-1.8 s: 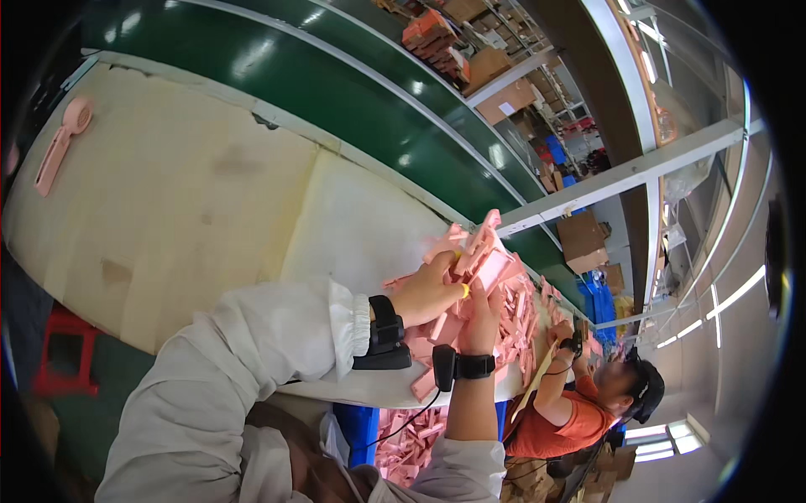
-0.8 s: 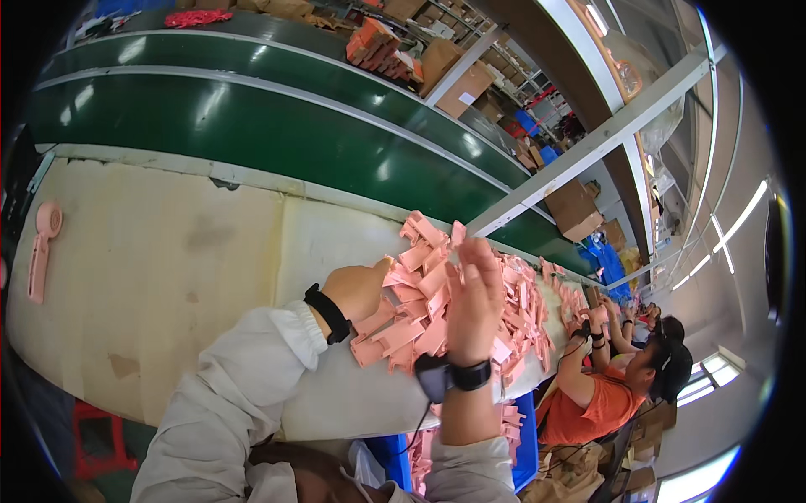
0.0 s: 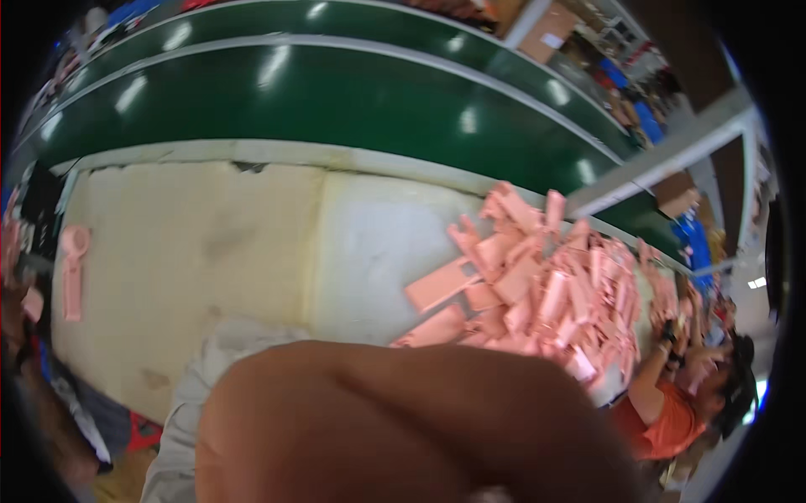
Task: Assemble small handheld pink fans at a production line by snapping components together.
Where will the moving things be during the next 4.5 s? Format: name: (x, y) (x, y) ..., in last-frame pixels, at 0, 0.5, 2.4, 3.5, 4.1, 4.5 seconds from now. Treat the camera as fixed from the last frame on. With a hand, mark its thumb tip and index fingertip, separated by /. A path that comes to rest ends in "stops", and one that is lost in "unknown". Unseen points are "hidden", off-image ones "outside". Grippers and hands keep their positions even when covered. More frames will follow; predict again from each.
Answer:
left hand: (342, 333)/(380, 282) (349, 285)/(366, 239) (315, 304)/(325, 239) unknown
right hand: (310, 419)/(293, 408) (307, 428)/(285, 398) (314, 423)/(292, 393) (317, 419)/(300, 398) (303, 413)/(285, 402) (267, 395)/(256, 389)

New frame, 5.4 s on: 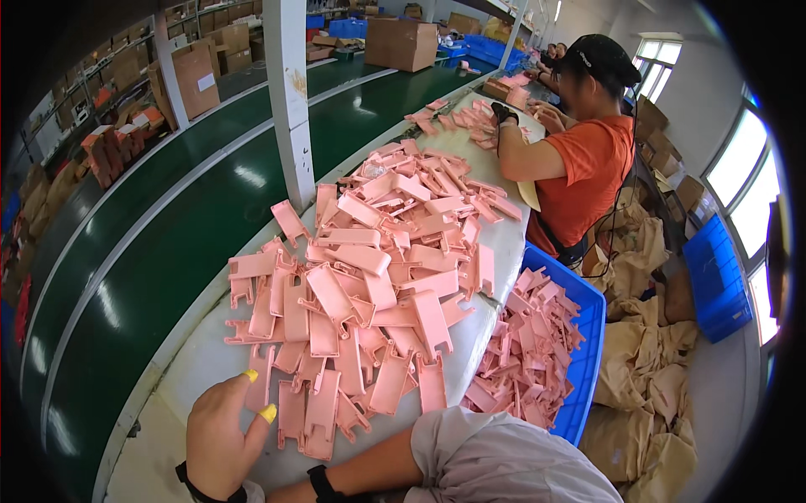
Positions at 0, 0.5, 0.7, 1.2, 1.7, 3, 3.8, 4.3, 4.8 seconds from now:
left hand: (268, 415)/(248, 378) (272, 424)/(250, 385) (273, 421)/(254, 382) (280, 419)/(263, 381) (281, 419)/(265, 384) stops

